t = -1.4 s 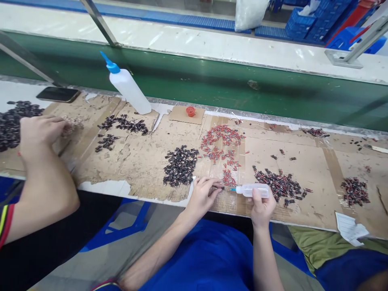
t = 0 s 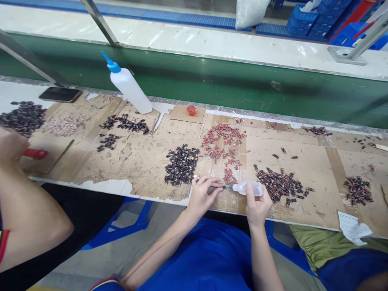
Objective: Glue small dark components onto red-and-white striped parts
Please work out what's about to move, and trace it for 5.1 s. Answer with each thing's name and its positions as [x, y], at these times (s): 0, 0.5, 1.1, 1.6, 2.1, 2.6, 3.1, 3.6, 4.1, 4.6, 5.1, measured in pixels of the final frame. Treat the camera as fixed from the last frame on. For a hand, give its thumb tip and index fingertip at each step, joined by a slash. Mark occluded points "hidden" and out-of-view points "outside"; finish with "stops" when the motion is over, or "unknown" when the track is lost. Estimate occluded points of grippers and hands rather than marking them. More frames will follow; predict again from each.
small glue bottle with blue tip: [248, 188] [253, 190] [252, 171] [255, 168] [255, 168] [255, 168] [255, 168] [255, 168] [255, 168] [260, 176] [255, 191]
small dark component: [224, 187] [224, 186] [223, 187] [223, 187] [223, 187] [225, 186] [225, 189] [225, 190] [275, 180] hidden hidden
red-and-white striped part: hidden hidden hidden [223, 169] [234, 181] [227, 184] [226, 188] [226, 189] [275, 179] hidden hidden
small dark component: hidden hidden hidden hidden hidden hidden hidden hidden hidden [209, 182] [223, 187]
left hand: [221, 188]/[221, 182] [221, 188]/[222, 181] [214, 159]/[217, 160] [220, 169]/[221, 171] [222, 186]/[224, 179] [221, 185]/[224, 186] [224, 189]/[227, 189] [226, 193]/[227, 191] [193, 178]/[195, 180] [206, 182]/[208, 183] [217, 186]/[222, 185]
right hand: [247, 184]/[247, 189] [254, 185]/[252, 187] [245, 169]/[260, 163] [243, 174]/[270, 167] [235, 183]/[234, 179] [228, 188]/[227, 186] [226, 190]/[225, 188] [227, 193]/[226, 192] [267, 182]/[272, 176] [249, 178]/[257, 175] [252, 188]/[249, 192]

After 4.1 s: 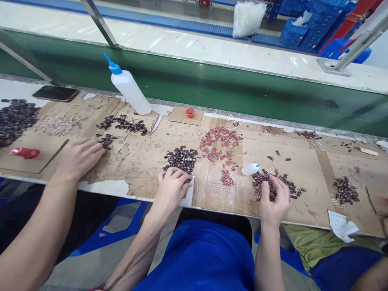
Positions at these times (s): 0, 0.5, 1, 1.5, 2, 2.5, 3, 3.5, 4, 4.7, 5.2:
small glue bottle with blue tip: [250, 169] [255, 176] [251, 190] [239, 188] [241, 189] [245, 188] [250, 173] stops
small dark component: hidden [206, 181] [220, 186] [218, 186] [219, 186] [218, 186] [218, 186] [218, 186] [219, 186] stops
red-and-white striped part: hidden hidden hidden hidden hidden hidden hidden hidden [233, 181] [223, 184] [222, 186]
left hand: [190, 178]/[193, 180] [203, 182]/[205, 183] [214, 186]/[219, 185] [214, 186]/[217, 183] [214, 186]/[217, 183] [214, 186]/[218, 184] [219, 166]/[225, 166] [218, 166]/[221, 168] [218, 185]/[221, 183] [220, 186]/[224, 186] [219, 188]/[224, 188]
right hand: [262, 181]/[266, 176] [245, 178]/[253, 175] [248, 187]/[245, 191] [235, 186]/[234, 186] [237, 185]/[236, 186] [242, 184]/[241, 186] [242, 174]/[258, 168] [232, 184]/[235, 178] [234, 181]/[231, 182] [224, 188]/[222, 183] [222, 190]/[220, 186]

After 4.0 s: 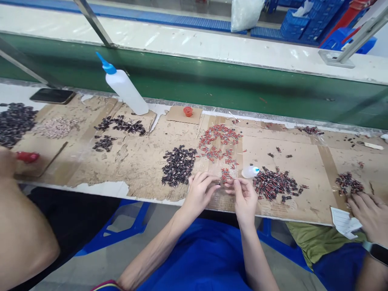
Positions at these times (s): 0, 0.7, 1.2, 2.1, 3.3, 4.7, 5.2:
small glue bottle with blue tip: [250, 171] [250, 171] [250, 171] [250, 171] [240, 190] [255, 177] [253, 174]
red-and-white striped part: [233, 180] [224, 183] [223, 185] hidden hidden hidden hidden
left hand: [219, 184]/[222, 182] [220, 185]/[225, 185] [220, 188]/[224, 187] [194, 179]/[195, 180] [212, 187]/[216, 187] [214, 187]/[216, 183] [215, 160]/[217, 163]
right hand: [234, 180]/[231, 181] [224, 187]/[222, 182] [223, 189]/[221, 185] [248, 177]/[263, 169] [238, 185]/[238, 187] [248, 180]/[260, 179] [245, 181]/[267, 180]

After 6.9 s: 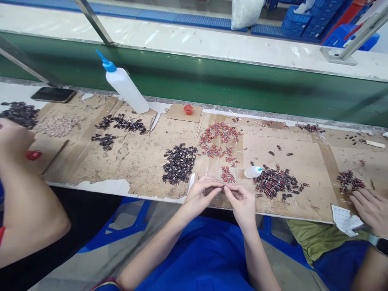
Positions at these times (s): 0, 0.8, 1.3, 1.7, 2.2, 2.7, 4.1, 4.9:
small glue bottle with blue tip: [253, 171] [253, 171] [253, 172] [254, 183] [244, 187] [237, 186] [257, 173] [246, 170]
small dark component: [223, 188] [268, 180] hidden hidden hidden hidden hidden hidden
red-and-white striped part: [224, 186] [268, 180] hidden hidden hidden hidden hidden hidden
left hand: [222, 189]/[225, 188] [211, 183]/[213, 179] [188, 176]/[190, 180] [218, 185]/[221, 187] [212, 185]/[217, 181] [212, 185]/[216, 181] [215, 176]/[218, 176] [225, 180]/[226, 184]
right hand: [223, 187]/[223, 187] [267, 186]/[267, 181] [248, 174]/[253, 169] [247, 186]/[251, 179] [241, 185]/[243, 187] [232, 184]/[233, 187] [249, 174]/[266, 171] [231, 185]/[236, 182]

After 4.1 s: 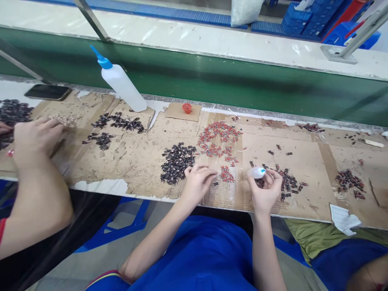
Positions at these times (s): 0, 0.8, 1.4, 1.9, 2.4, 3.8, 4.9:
small glue bottle with blue tip: [256, 173] [245, 170] [245, 170] [245, 170] [245, 170] [252, 178] [236, 185]
small dark component: hidden hidden hidden hidden hidden [209, 180] [216, 184]
left hand: [214, 175]/[217, 175] [224, 180]/[225, 183] [212, 182]/[218, 182] [214, 185]/[220, 186] [219, 188]/[224, 187] [205, 179]/[208, 180] [213, 186]/[216, 181]
right hand: [248, 173]/[265, 171] [230, 185]/[235, 182] [225, 186]/[224, 179] [222, 187]/[220, 185] [223, 188]/[222, 186] [241, 182]/[251, 180] [232, 182]/[231, 182]

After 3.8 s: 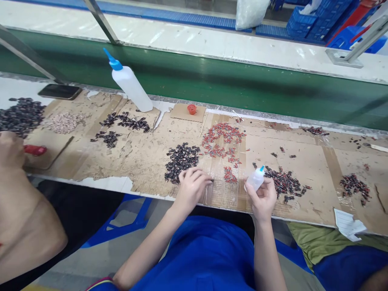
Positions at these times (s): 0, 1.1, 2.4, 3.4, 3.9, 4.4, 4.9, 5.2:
small glue bottle with blue tip: [255, 179] [239, 186] [255, 172] [249, 165] stops
small dark component: [212, 180] [219, 185] [219, 186] [219, 186] [219, 185] [222, 188] stops
red-and-white striped part: hidden hidden hidden [232, 174] [227, 182] [224, 186] stops
left hand: [208, 179]/[212, 181] [216, 186]/[219, 182] [217, 181]/[220, 178] [226, 170]/[229, 172] [216, 187]/[219, 185] [218, 188]/[224, 185] [222, 190]/[225, 189] [220, 190]/[223, 189]
right hand: [245, 183]/[254, 181] [235, 183]/[234, 183] [247, 173]/[263, 176] [233, 179]/[234, 175] [228, 185]/[225, 182] [225, 187]/[223, 186] [226, 190]/[223, 187] [226, 191]/[222, 188]

